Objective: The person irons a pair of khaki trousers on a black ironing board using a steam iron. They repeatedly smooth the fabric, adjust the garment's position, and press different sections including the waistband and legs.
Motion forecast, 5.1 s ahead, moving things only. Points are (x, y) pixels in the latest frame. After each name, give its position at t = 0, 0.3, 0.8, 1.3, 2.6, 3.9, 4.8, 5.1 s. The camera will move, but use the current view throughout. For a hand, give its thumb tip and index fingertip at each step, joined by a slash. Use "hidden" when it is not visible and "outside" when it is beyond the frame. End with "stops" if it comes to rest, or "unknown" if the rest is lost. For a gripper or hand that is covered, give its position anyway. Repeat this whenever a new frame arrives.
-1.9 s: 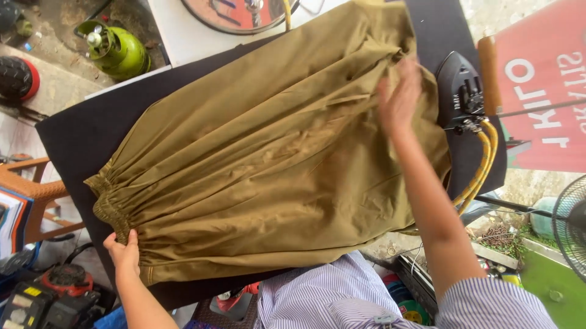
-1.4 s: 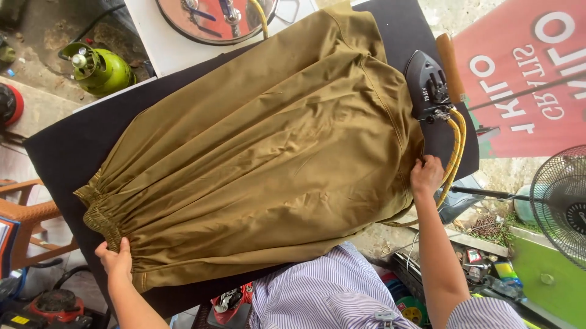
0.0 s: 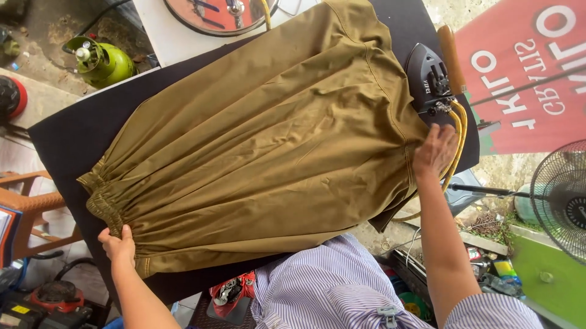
khaki trousers: (266, 151) (265, 148) (265, 145) (267, 151) (250, 148) (261, 152) (272, 154) (273, 152)
black steam iron with wooden handle: (431, 80) (431, 80) (431, 80) (432, 75) (372, 137) (392, 88) (355, 100) (315, 129)
left hand: (123, 227)/(108, 231) (121, 227)/(107, 232) (122, 226)/(107, 230) (122, 226)/(106, 232) (346, 45)/(344, 42) (137, 210)/(125, 213) (110, 218)/(111, 224) (104, 221)/(110, 225)
right hand: (436, 147)/(435, 127) (387, 117)/(394, 107) (441, 124)/(438, 122) (444, 69)/(443, 62) (383, 138)/(383, 139) (406, 76)/(408, 74) (366, 84)/(370, 82) (322, 118)/(322, 114)

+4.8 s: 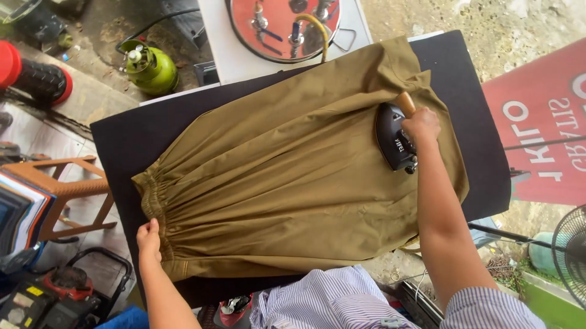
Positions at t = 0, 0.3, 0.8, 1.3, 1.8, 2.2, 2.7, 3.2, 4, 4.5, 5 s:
khaki trousers: (307, 174) (310, 172) (306, 172) (293, 172) (305, 171) (304, 174) (307, 169) (315, 170) (311, 171) stops
black steam iron with wooden handle: (399, 136) (360, 158) (328, 170) (430, 127) (432, 136) (395, 152) (310, 179) (277, 187) (342, 174) (300, 184) (292, 186)
left hand: (154, 215)/(152, 220) (151, 217)/(152, 221) (151, 216)/(150, 219) (151, 218)/(152, 222) (155, 214)/(158, 221) (143, 208)/(147, 216) (160, 210)/(153, 213) (162, 212)/(158, 213) (159, 212)/(152, 216) (160, 211)/(161, 212) (164, 213)/(155, 215)
right hand: (412, 122)/(414, 121) (367, 149)/(367, 144) (331, 166)/(332, 162) (445, 114)/(458, 110) (448, 127)/(448, 124) (405, 147)/(408, 140) (312, 181)/(312, 175) (277, 183)/(279, 175) (346, 166)/(349, 159) (302, 178)/(304, 170) (292, 183)/(294, 175)

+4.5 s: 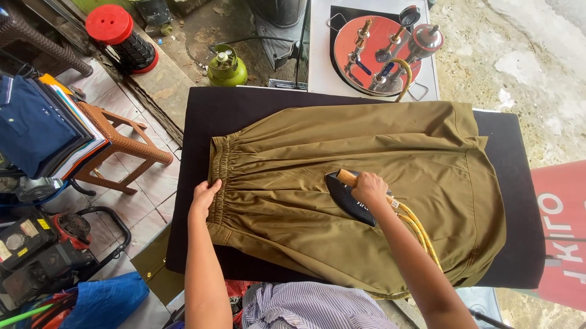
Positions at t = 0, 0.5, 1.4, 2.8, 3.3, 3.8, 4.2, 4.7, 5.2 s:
khaki trousers: (359, 194) (358, 192) (355, 194) (354, 189) (350, 195) (349, 190) (364, 188) (368, 182) (360, 185)
black steam iron with wooden handle: (354, 196) (348, 194) (269, 194) (296, 189) (402, 186) (477, 209) (380, 216) (296, 214) (317, 217)
left hand: (223, 178)/(219, 182) (227, 181)/(213, 181) (216, 193)/(213, 197) (215, 178)/(204, 182) (217, 176)/(212, 180) (218, 196)/(211, 203) (217, 192)/(209, 196) (215, 191)/(203, 195) (218, 191)/(208, 192)
right hand: (359, 190)/(361, 186) (351, 191)/(351, 186) (260, 195)/(262, 190) (279, 192)/(282, 187) (403, 179)/(403, 177) (491, 202)/(493, 203) (379, 224)/(377, 219) (281, 221)/(282, 219) (302, 222)/(304, 220)

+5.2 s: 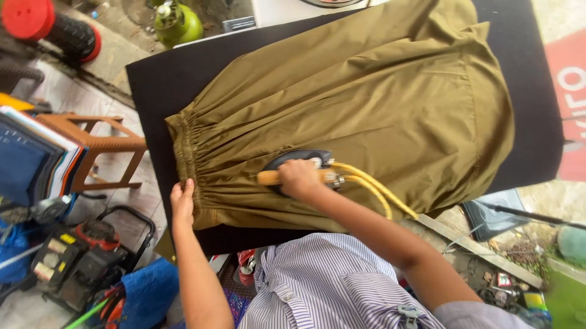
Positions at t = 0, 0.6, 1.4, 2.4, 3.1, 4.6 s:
khaki trousers: (343, 123) (326, 138) (309, 141) (291, 147) (309, 141) (336, 126)
black steam iron with wooden handle: (299, 175) (449, 138) (488, 116) (533, 83) (538, 88) (538, 88)
left hand: (192, 175)/(186, 178) (191, 177)/(189, 182) (185, 185)/(178, 199) (118, 172)/(115, 196) (145, 177)/(150, 191) (193, 209)/(187, 209)
right hand: (285, 183)/(288, 180) (459, 133)/(461, 129) (511, 104)/(513, 102) (535, 79)/(544, 73) (441, 148)/(463, 130) (502, 158)/(519, 157)

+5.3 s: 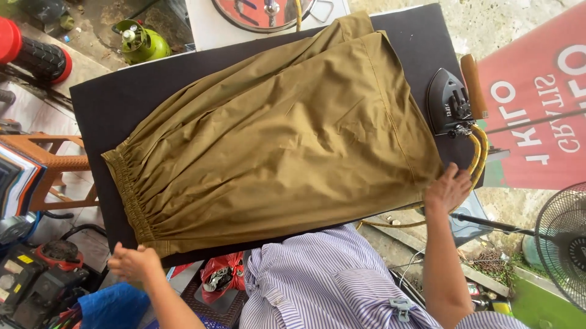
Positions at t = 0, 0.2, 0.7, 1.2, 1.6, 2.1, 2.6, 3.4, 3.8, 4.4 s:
khaki trousers: (284, 151) (277, 147) (277, 147) (277, 147) (277, 147) (279, 143) (274, 141) (275, 144) stops
black steam iron with wooden handle: (451, 102) (451, 102) (451, 102) (449, 103) (389, 142) (374, 143) (329, 148) (325, 145) (340, 146) (289, 146)
left hand: (139, 247)/(119, 245) (218, 192)/(208, 180) (219, 193)/(195, 180) (218, 196)/(192, 181) (219, 193)/(192, 179) (141, 196)/(110, 201) (120, 188)/(105, 199) (132, 188)/(113, 201) stops
right hand: (436, 190)/(452, 167) (378, 141)/(390, 126) (400, 98)/(412, 89) (460, 87)/(474, 92) (398, 138)/(406, 134) (391, 136)/(391, 134) (335, 151)/(335, 146) (332, 140)/(338, 136) (350, 135)/(355, 136) (289, 147)/(292, 144)

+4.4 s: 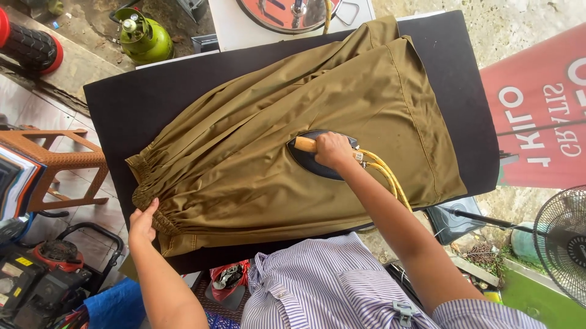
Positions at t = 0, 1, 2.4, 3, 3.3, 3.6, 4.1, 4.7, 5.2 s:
black steam iron with wooden handle: (322, 154) (346, 179) (378, 162) (378, 167) (412, 133) (429, 115) (425, 151) (443, 181) (339, 195)
left hand: (161, 195)/(139, 208) (161, 196)/(139, 208) (161, 194)/(148, 211) (160, 194)/(150, 211) (162, 197)/(147, 213) (162, 195)/(147, 213) (159, 197)/(140, 217) (156, 212)/(151, 226) (160, 218)/(144, 224)
right hand: (321, 154)/(322, 150) (350, 176)/(353, 173) (386, 159)/(387, 156) (387, 165)/(389, 160) (426, 125)/(435, 119) (446, 103)/(450, 101) (437, 140)/(448, 139) (460, 184)/(463, 179) (341, 207)/(338, 200)

